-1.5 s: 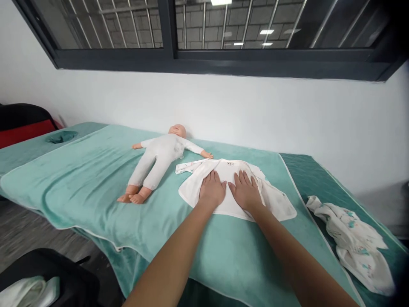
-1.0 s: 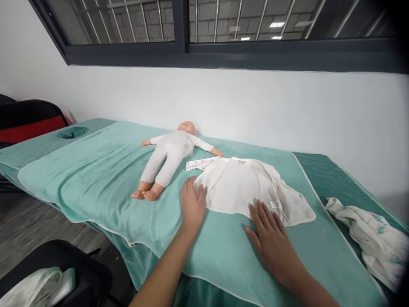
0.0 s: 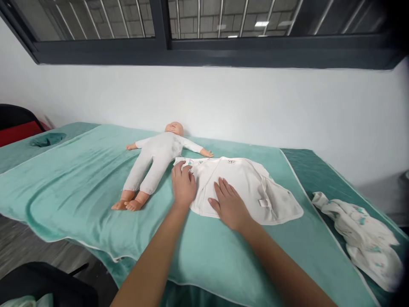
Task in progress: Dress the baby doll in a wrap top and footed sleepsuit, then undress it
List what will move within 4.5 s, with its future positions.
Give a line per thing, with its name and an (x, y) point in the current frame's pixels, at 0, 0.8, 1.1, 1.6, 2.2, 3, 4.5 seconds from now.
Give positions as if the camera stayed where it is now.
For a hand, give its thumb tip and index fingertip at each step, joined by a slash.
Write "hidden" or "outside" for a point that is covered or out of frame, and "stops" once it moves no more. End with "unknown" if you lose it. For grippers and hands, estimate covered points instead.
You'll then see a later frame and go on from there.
white printed wrap top: (238, 186) (238, 186) (236, 189) (230, 189) (229, 188) (228, 188) hidden
left hand: (189, 174)/(193, 167) (208, 206)/(214, 207) (209, 206)/(214, 207) (208, 205)/(213, 206) (208, 204)/(213, 205) (207, 203)/(212, 204) (207, 201)/(212, 202)
right hand: (210, 199)/(215, 183) (283, 188)/(288, 181) (283, 190)/(282, 191) (273, 190)/(274, 185) unknown

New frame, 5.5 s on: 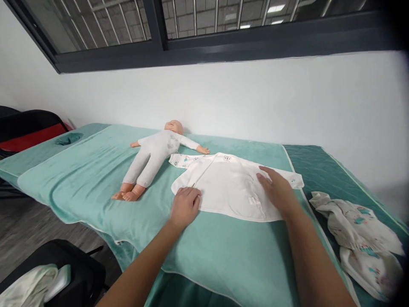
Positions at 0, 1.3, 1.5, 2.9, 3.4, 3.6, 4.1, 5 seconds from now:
baby doll: (159, 146) (159, 146) (159, 146) (159, 146) (159, 146) (159, 146) (158, 149) (215, 160)
left hand: (196, 196)/(201, 197) (196, 196)/(200, 196) (195, 196)/(200, 197) (195, 197)/(200, 197) (178, 205)/(187, 203) (145, 201)/(153, 197) (140, 154)/(148, 161) (194, 158)/(206, 162)
right hand: (259, 175)/(258, 168) (250, 195)/(260, 180) (245, 176)/(251, 170) (235, 178)/(240, 169) (224, 243)/(229, 216) (200, 228)/(202, 201) (171, 131)/(182, 131) (223, 128)/(233, 129)

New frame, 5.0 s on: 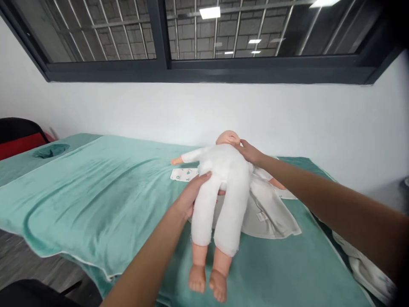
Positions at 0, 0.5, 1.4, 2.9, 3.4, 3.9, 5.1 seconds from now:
baby doll: (224, 173) (243, 182) (246, 186) (249, 187) (248, 190) (246, 187) (242, 193)
white printed wrap top: (262, 209) (262, 209) (215, 201) (217, 207) (216, 199) (216, 204) (223, 178)
left hand: (207, 173)/(217, 176) (228, 185)/(230, 191) (200, 177)/(202, 179) (211, 179)/(212, 182) (201, 179)/(201, 178) (215, 171)/(216, 173) (243, 175)/(243, 174)
right hand: (231, 142)/(237, 142) (242, 156)/(248, 151) (207, 170)/(212, 165) (213, 170)/(214, 169) (261, 169)/(261, 165) (266, 175)/(264, 174) (253, 178)/(250, 172)

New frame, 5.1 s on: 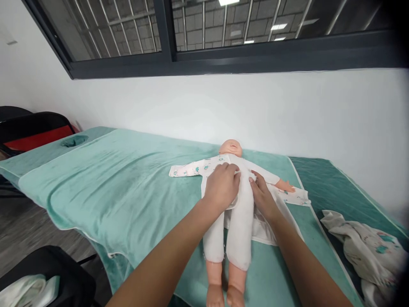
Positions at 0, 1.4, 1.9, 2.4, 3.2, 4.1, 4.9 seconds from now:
baby doll: (236, 192) (228, 197) stops
white printed wrap top: (214, 175) (262, 207) (264, 194) (256, 190) (232, 185) (227, 183) (229, 186)
left hand: (237, 173)/(239, 173) (264, 171)/(270, 171) (258, 177)/(257, 178) (255, 170)/(255, 168) (230, 157)/(234, 152) (200, 218)/(200, 213) (195, 218)/(198, 221)
right hand: (250, 178)/(251, 170) (279, 181)/(278, 186) (316, 171)/(285, 171) (268, 187)/(256, 167) (257, 187)/(250, 180) (254, 215)/(255, 205) (261, 217)/(265, 210)

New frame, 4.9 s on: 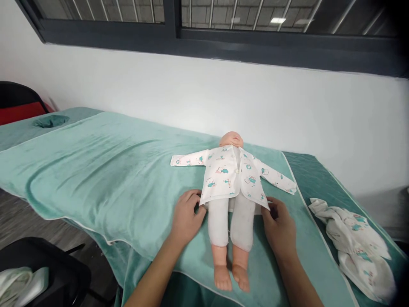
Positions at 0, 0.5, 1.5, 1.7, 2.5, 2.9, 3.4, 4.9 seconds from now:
baby doll: (232, 188) (232, 188) (233, 184) (235, 179) (242, 181) stops
white printed wrap top: (233, 175) (233, 174) (233, 174) (235, 170) (236, 166) (236, 166) (236, 166) (216, 168)
white printed footed sleepsuit: (358, 244) (358, 244) (358, 244) (358, 244) (358, 244) (358, 244) (341, 256) (337, 253)
left hand: (200, 205)/(203, 207) (204, 200)/(210, 190) (217, 163)/(221, 166) (218, 159)/(217, 158) (177, 156)/(172, 151) (193, 186)/(196, 184) (215, 211)/(223, 202) (210, 188)/(204, 175)
right hand: (262, 203)/(265, 198) (258, 204)/(256, 186) (255, 170)/(247, 168) (258, 166)/(250, 164) (291, 216)/(302, 203) (354, 261)/(347, 236) (314, 241)/(315, 240) (254, 197)/(264, 187)

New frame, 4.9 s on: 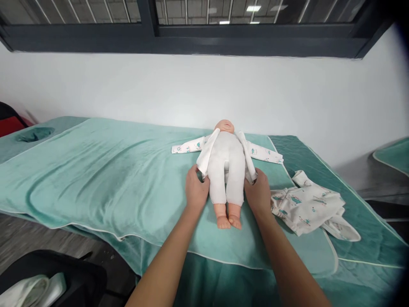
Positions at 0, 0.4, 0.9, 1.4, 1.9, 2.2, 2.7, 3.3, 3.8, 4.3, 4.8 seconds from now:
white printed wrap top: (208, 155) (208, 154) (207, 154) (215, 164) stops
white printed footed sleepsuit: (312, 207) (312, 207) (312, 207) (313, 204) (319, 288) outside (237, 286) (220, 262) (231, 251) (240, 246) (233, 218)
left hand: (205, 176)/(199, 165) (207, 179)/(204, 170) (201, 181)/(202, 174) (200, 196)/(200, 188) (306, 285)/(289, 231) (279, 251)/(272, 221) (258, 215)/(220, 204) (215, 170)/(228, 163) (229, 186)/(239, 179) (241, 224)/(247, 190) (244, 204)/(249, 190)
right hand: (245, 177)/(253, 168) (247, 178)/(252, 172) (250, 181)/(256, 173) (286, 221)/(283, 206) (306, 220)/(285, 199) unknown

